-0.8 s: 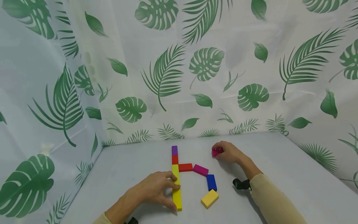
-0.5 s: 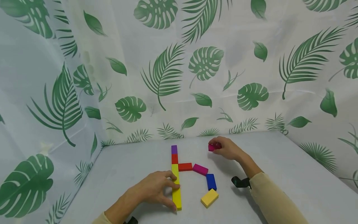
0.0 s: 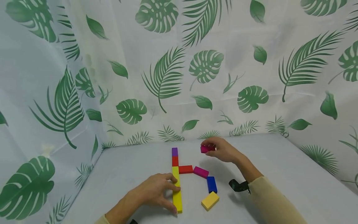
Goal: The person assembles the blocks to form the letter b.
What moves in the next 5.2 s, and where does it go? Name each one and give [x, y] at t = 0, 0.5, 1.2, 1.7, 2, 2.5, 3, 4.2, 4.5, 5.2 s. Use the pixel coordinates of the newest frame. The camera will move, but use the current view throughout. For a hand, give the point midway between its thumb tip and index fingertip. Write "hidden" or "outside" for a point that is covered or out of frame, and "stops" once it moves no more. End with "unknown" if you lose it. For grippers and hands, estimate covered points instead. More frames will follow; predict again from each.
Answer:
magenta block: [208, 148] [201, 152] [196, 161] [194, 173] [194, 180] [191, 192] [190, 199] [191, 205] stops
right hand: [210, 150] [202, 154] [197, 162] [196, 174] [195, 181] [192, 193] [191, 198] [192, 204] [192, 204] [208, 200]

